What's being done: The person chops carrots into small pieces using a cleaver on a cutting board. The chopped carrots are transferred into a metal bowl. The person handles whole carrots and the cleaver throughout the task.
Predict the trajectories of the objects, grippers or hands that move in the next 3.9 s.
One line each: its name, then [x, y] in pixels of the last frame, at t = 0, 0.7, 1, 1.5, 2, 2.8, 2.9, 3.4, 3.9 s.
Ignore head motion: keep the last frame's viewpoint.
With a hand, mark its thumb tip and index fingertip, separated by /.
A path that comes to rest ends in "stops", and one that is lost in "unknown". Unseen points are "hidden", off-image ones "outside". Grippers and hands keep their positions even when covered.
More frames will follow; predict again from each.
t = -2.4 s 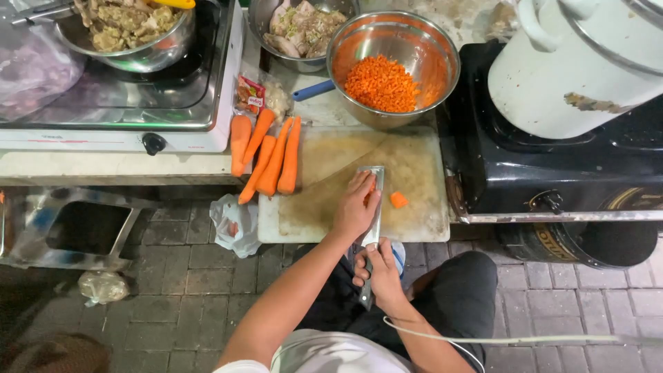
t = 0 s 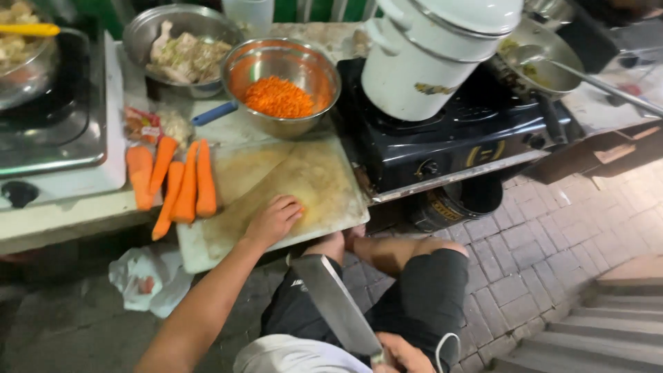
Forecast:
steel cleaver: [337, 306] [304, 192] [297, 197] [289, 201] [286, 193] [278, 184] [282, 189] [285, 199] [303, 176]
small carrot chunk: [300, 209] [288, 205] [288, 197] hidden hidden [285, 202] stops
left hand: [301, 212]/[301, 210] [288, 210]/[289, 210] [286, 208]/[290, 200] [286, 207]/[290, 203] [276, 213]/[287, 205] [282, 207]/[284, 208] [280, 209]/[281, 212] [281, 207]/[283, 210] [287, 210]/[281, 195]
right hand: [374, 362]/[372, 336] [327, 235]/[326, 215] [322, 232]/[320, 218] [310, 234]/[319, 232] [303, 229]/[316, 226] [300, 216]/[307, 219] [303, 221]/[311, 225] [307, 231]/[314, 230] [325, 220]/[335, 224]

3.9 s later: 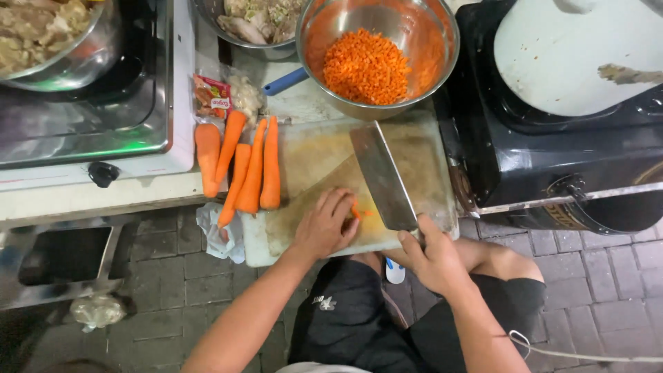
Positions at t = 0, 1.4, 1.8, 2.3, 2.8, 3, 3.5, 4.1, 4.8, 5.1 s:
steel cleaver: [384, 176] [388, 194] [394, 198] [379, 217] [393, 209] [398, 201] [402, 198] [377, 220] [364, 193] [363, 195]
small carrot chunk: [356, 211] hidden [367, 219] [366, 219] [365, 220] [369, 218] [368, 220] [366, 218] [359, 208] [352, 202]
left hand: [359, 218]/[355, 199] [377, 221]/[375, 221] [368, 205]/[367, 201] [369, 203]/[378, 194] [365, 205]/[364, 204] [363, 215]/[363, 215] [369, 227]/[368, 213] [367, 227]/[364, 217] [356, 214]/[357, 219] [352, 211]/[351, 218]
right hand: [404, 239]/[415, 244] [402, 247]/[410, 232] [409, 252]/[417, 238] [400, 255]/[398, 239] [417, 251]/[418, 235] [423, 248]/[425, 230] [425, 256]/[432, 237] [398, 277]/[400, 248] [383, 245]/[394, 242] [377, 245]/[390, 241]

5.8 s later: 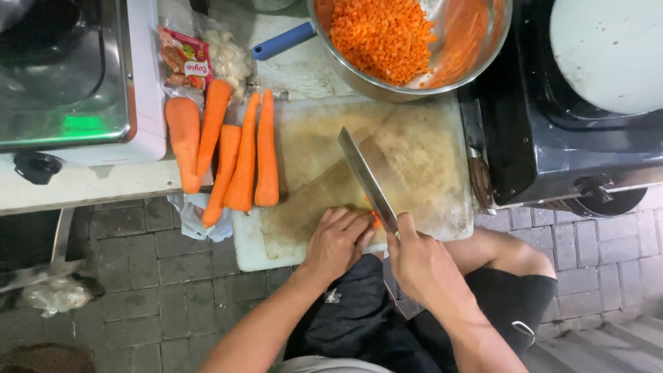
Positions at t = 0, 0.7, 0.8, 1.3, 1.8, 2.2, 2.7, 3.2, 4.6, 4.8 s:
steel cleaver: [368, 180] [366, 189] [370, 193] [364, 196] [356, 183] [370, 207] [399, 260] [452, 214] [464, 234] [467, 244]
small carrot chunk: [375, 221] [369, 218] [368, 217] [361, 219] [369, 219] [375, 219] [383, 219] [381, 221] hidden hidden
left hand: [375, 227]/[373, 220] [372, 228]/[375, 223] [370, 227]/[371, 225] [365, 230]/[364, 226] [364, 231]/[363, 227] [377, 278]/[381, 250] [395, 268]/[405, 221] [389, 247]/[363, 195] outside [369, 22]/[366, 20]
right hand: [390, 240]/[403, 240] [387, 248]/[400, 249] [390, 253]/[404, 254] [381, 258]/[393, 258] [374, 243]/[388, 241] [410, 269]/[409, 250] [429, 306]/[427, 291] [470, 272]/[462, 276] [469, 307]/[461, 298] [457, 307]/[458, 301]

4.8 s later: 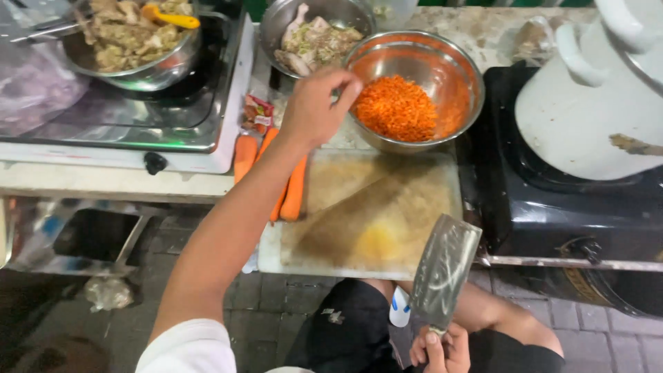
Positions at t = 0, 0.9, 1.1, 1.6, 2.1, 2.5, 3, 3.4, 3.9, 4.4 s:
steel cleaver: [445, 271] [419, 255] [392, 239] [379, 226] [369, 200] [398, 240] [380, 244] [373, 259] [370, 267] [373, 271]
long peeled carrot: [295, 186] [371, 232] [375, 230] [375, 224] [366, 230] [356, 240] [363, 238] [365, 234] [361, 234] [361, 226]
left hand: [353, 86]/[356, 87] [355, 245]/[367, 232] [362, 243]/[363, 231] [363, 232]/[362, 221] [365, 234]/[364, 226] [350, 252]/[365, 250] [355, 239]/[361, 234] [360, 233]/[362, 226] [349, 239]/[354, 237] [351, 227]/[355, 222]
right hand: [431, 329]/[434, 327] [422, 325]/[430, 309] [408, 304]/[417, 300] [398, 281]/[408, 275] [387, 248]/[396, 245] [404, 298]/[417, 305] [400, 299]/[413, 302] [394, 310]/[407, 305] [407, 309]/[418, 311] [401, 312]/[415, 318]

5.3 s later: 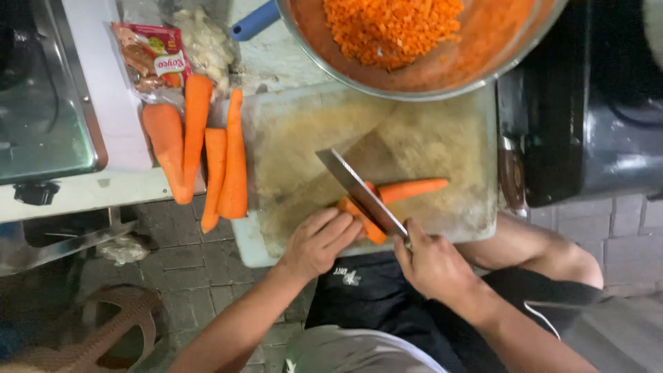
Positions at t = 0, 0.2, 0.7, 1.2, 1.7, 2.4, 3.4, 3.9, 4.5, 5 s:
steel cleaver: [362, 193] [369, 183] [378, 241] [370, 243] [359, 229] [347, 182] [375, 239] [372, 231] stops
long peeled carrot: [363, 220] [366, 230] [368, 237] [367, 225] [361, 210] [359, 215] [365, 242] [365, 223] [369, 212] [367, 213]
left hand: [349, 236]/[365, 218] [363, 237]/[363, 228] [344, 241]/[356, 238] [351, 239]/[357, 227] [344, 231]/[351, 222] [364, 235]/[365, 226] [352, 241]/[348, 235] [351, 230]/[348, 221] [353, 222]/[350, 212] [351, 224]/[348, 214]
right hand: [394, 242]/[406, 234] [406, 243]/[416, 240] [411, 297]/[428, 293] [420, 300]/[430, 296] [421, 284]/[423, 290] [386, 233]/[394, 233] [411, 297]/[421, 287] [416, 285]/[425, 282] [415, 290]/[423, 286] [420, 291]/[425, 282]

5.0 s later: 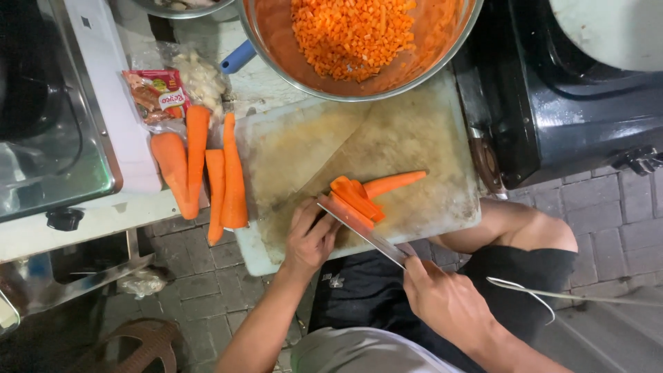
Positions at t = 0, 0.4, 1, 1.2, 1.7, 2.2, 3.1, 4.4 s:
steel cleaver: [362, 230] [354, 228] [369, 212] [368, 214] [359, 204] [337, 187] [371, 224] [424, 208]
long peeled carrot: [352, 208] [351, 207] [353, 206] [354, 201] [357, 201] [356, 202] [354, 213] [380, 175]
left hand: [339, 220]/[335, 211] [329, 220]/[333, 213] [337, 209]/[340, 206] [337, 210]/[341, 205] [339, 211]/[349, 201] [347, 216]/[352, 208] [346, 231]/[349, 220] [335, 196]/[337, 186]
right hand: [413, 279]/[416, 269] [410, 276]/[413, 267] [413, 262]/[416, 247] [412, 267]/[418, 252] [412, 253]/[411, 240] [383, 227]/[382, 214] [413, 270]/[420, 261] [444, 260]/[449, 263]

